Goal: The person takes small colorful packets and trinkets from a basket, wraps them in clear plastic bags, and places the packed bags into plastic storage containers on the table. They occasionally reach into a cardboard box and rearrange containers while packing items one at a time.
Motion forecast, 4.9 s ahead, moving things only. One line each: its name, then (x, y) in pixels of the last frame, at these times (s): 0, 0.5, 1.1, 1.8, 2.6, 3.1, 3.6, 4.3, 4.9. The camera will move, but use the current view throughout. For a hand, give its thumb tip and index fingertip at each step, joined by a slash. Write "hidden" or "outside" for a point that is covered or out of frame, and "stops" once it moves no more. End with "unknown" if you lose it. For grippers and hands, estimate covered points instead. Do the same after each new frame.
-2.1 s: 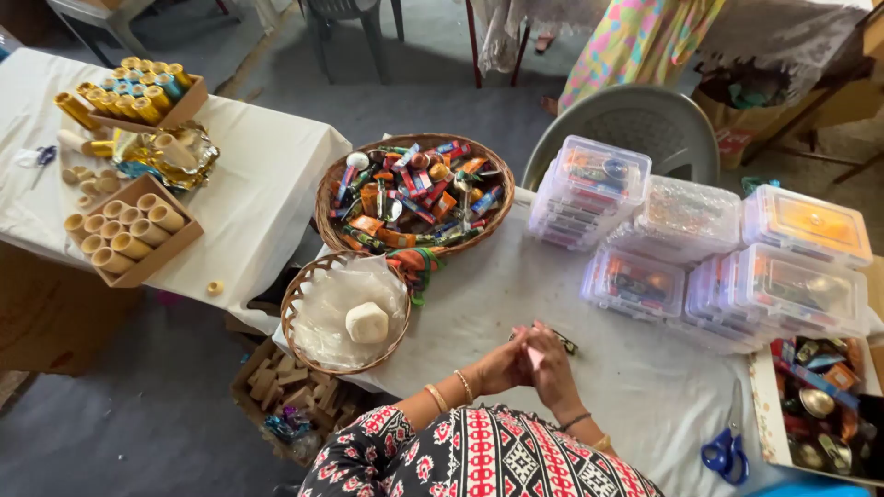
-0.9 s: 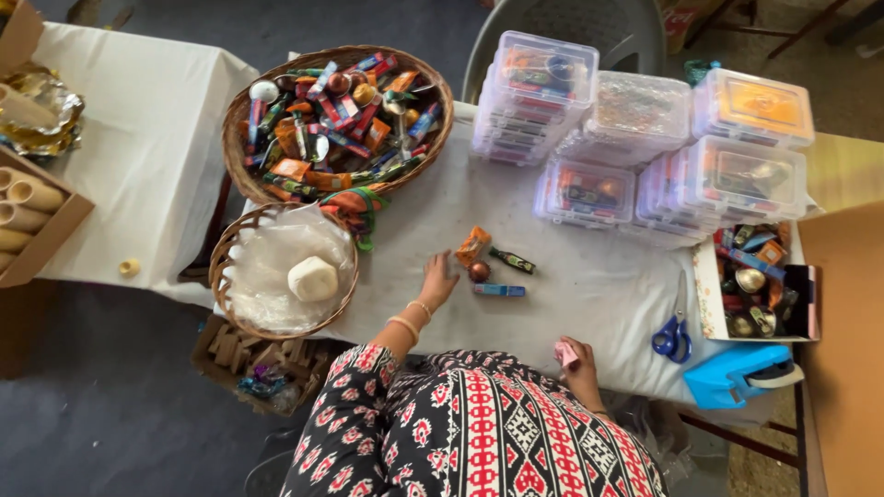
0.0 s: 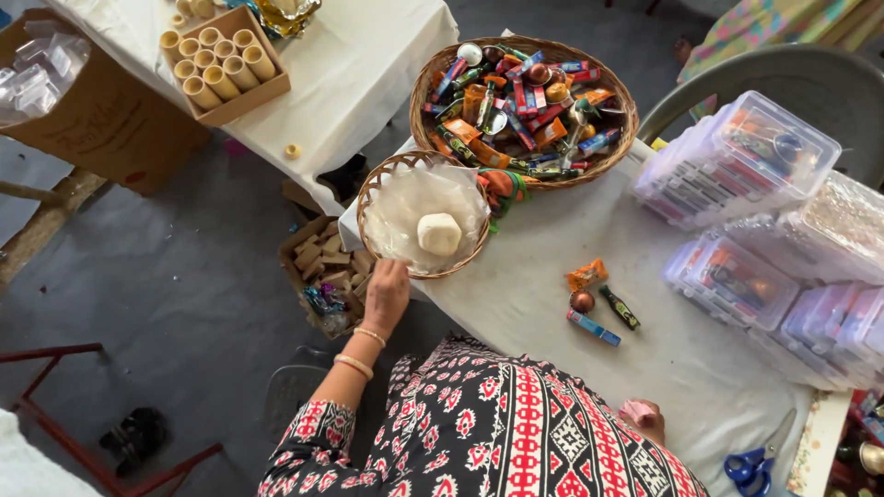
pink cloth: (635, 411) (646, 367) (430, 229) (457, 230) (627, 347) (720, 395) stops
small clear plastic bag: hidden hidden (400, 252) (410, 284) (582, 335) (615, 313) (605, 334) (618, 337) (627, 322)
left hand: (407, 271)/(410, 264) (404, 245)/(397, 244) (403, 252)/(397, 250) (361, 278)/(358, 279) (561, 312)/(574, 302) (571, 299)/(577, 290) (599, 295)/(593, 296) (597, 294)/(600, 284) (593, 282)/(599, 277)
right hand: (621, 407)/(632, 397) (645, 355)/(637, 357) (431, 259)/(430, 211) (448, 250)/(458, 215) (616, 355)/(623, 349) (681, 369)/(683, 345) (644, 337)/(633, 332) (664, 342)/(671, 331) (663, 351)/(665, 352)

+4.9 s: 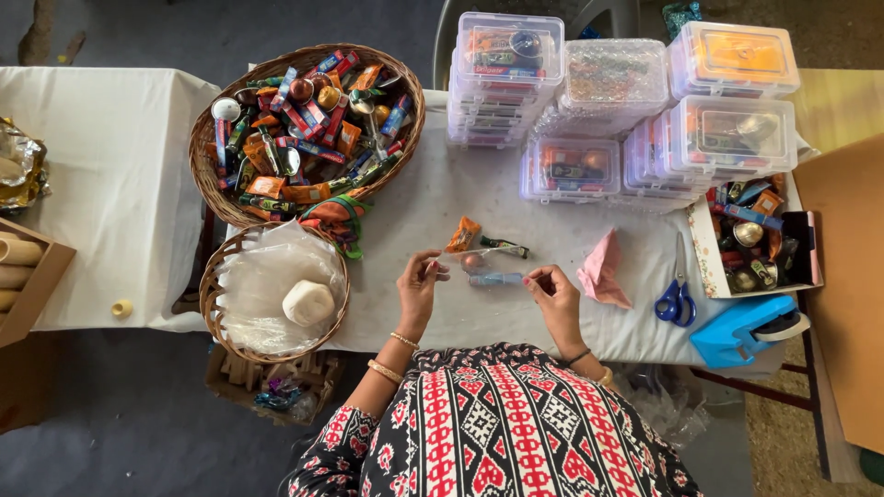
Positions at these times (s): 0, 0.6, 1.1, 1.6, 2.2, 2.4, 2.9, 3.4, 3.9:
slim blue and red box: (495, 279) (495, 279) (495, 279) (495, 279) (494, 281) (490, 280) (497, 279) (473, 285) (452, 290)
small clear plastic bag: (485, 276) (475, 286) (473, 294) (469, 288) (449, 302) (449, 302) (453, 282) (449, 274) (441, 277)
left hand: (437, 262)/(440, 255) (435, 266)/(438, 257) (440, 269)/(442, 259) (469, 335)/(455, 266) (436, 336)/(434, 277) (431, 331)/(422, 274) (433, 310)/(430, 255) (437, 310)/(439, 254) (427, 308)/(415, 269)
right hand: (526, 280)/(529, 278) (520, 285)/(502, 274) (501, 294)/(468, 289) (500, 301)/(466, 287) (492, 296)/(485, 289) (502, 291)/(500, 269) (508, 287)/(504, 270) (489, 286)/(486, 280) (475, 289)/(471, 279)

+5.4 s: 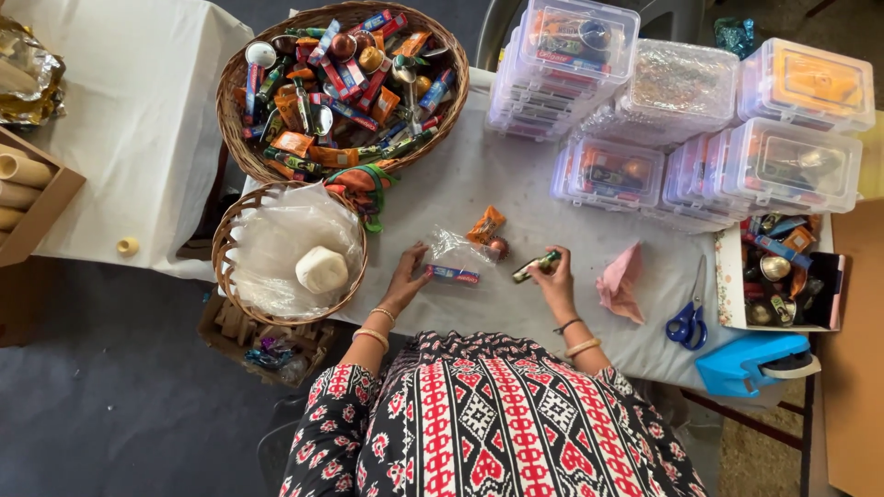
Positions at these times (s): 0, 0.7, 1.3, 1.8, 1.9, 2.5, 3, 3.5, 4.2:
orange packet: (486, 225) (486, 225) (485, 227) (499, 219) (515, 226) (469, 252) (446, 248) stops
dark green bottle-shaped packet: (536, 266) (457, 258) (446, 261) stops
right hand: (530, 265)/(547, 252) (480, 266)/(487, 248) (506, 227)/(509, 207) (500, 225)/(506, 211) (516, 230)/(524, 219) (484, 254)/(499, 245) (471, 256)/(470, 242) (477, 258)/(479, 248) (512, 249)/(512, 238)

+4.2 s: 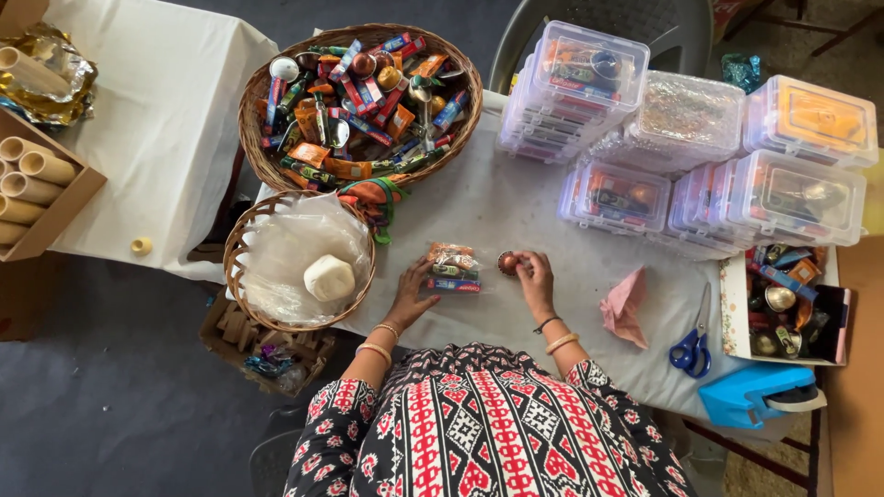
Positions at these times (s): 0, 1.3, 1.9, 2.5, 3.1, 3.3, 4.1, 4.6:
shiny copper ball: (508, 262) (470, 258) (469, 257) (521, 262) stops
small clear plastic bag: (454, 268) (456, 266) (457, 266) (458, 268) (499, 267) stops
left hand: (439, 300)/(433, 261) (438, 299)/(433, 260) (438, 301)/(433, 261) (437, 302)/(433, 262) (439, 301)/(436, 260) (440, 301)/(436, 260) (433, 311)/(436, 283) (475, 327)/(501, 304)
right hand: (517, 265)/(518, 253) (478, 260)/(482, 261) (472, 269)/(485, 242) (489, 259)/(492, 253) (542, 264)/(545, 262) (543, 298)/(548, 291) (589, 380)/(587, 375) (793, 403)/(795, 398)

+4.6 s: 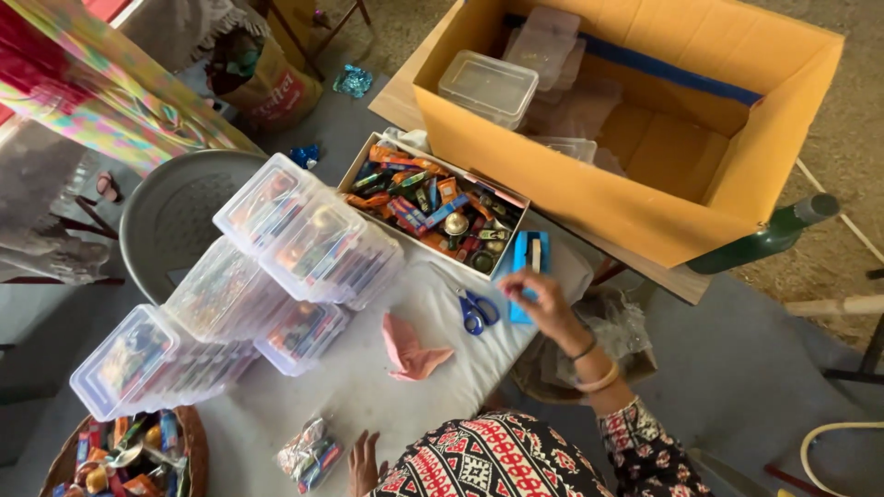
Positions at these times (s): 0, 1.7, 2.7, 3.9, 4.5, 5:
pink cloth: (410, 352) (410, 352) (410, 352) (420, 331) (322, 455) (371, 435)
clear plastic container with hinged lid: hidden hidden (643, 85) (374, 458) (380, 435) (398, 441)
left hand: (386, 461)/(378, 425) (415, 428)/(412, 406) (414, 446)/(409, 403) (356, 487)/(344, 466) (353, 465)/(342, 441) (387, 467)/(371, 438)
right hand: (506, 293)/(503, 290) (615, 183)/(608, 165) (670, 67)/(689, 53) (434, 336)/(424, 310) (356, 461)/(334, 444) (381, 423)/(382, 417)

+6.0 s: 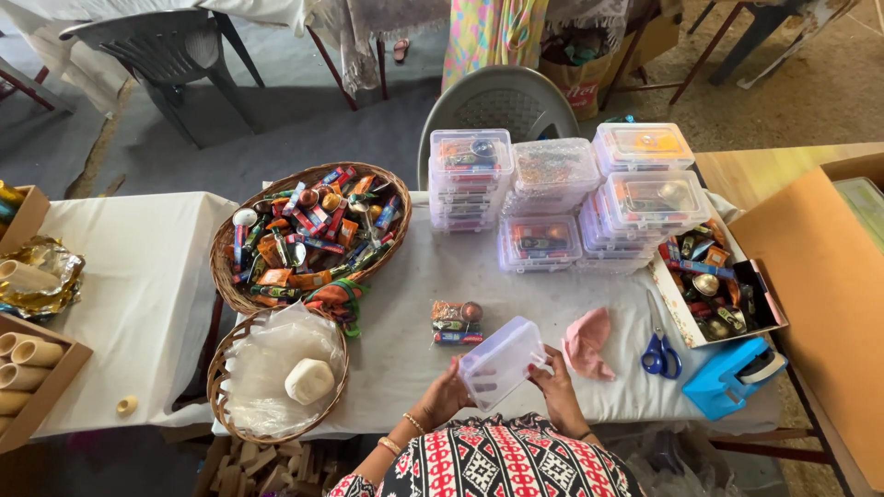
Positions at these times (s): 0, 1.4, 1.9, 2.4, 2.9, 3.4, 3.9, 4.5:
pink cloth: (587, 344) (587, 344) (569, 339) (519, 343) (516, 347) (496, 356) (501, 375) (586, 338)
clear plastic container with hinged lid: (501, 362) (502, 371) (491, 369) (490, 367) (493, 362) (492, 343) (477, 347) (514, 349)
left hand: (462, 364)/(481, 353) (479, 383)/(493, 380) (456, 366)/(464, 371) (456, 360)/(464, 361) (472, 357)/(479, 356) (462, 341)/(468, 337) (448, 348)/(448, 338) (487, 356)/(489, 343)
right hand: (531, 365)/(539, 345) (530, 353)/(537, 325) (558, 327)/(572, 301) (518, 338)/(521, 327) (515, 359)/(508, 333) (497, 368)/(488, 350) (496, 393)/(487, 379) (550, 372)/(556, 351)

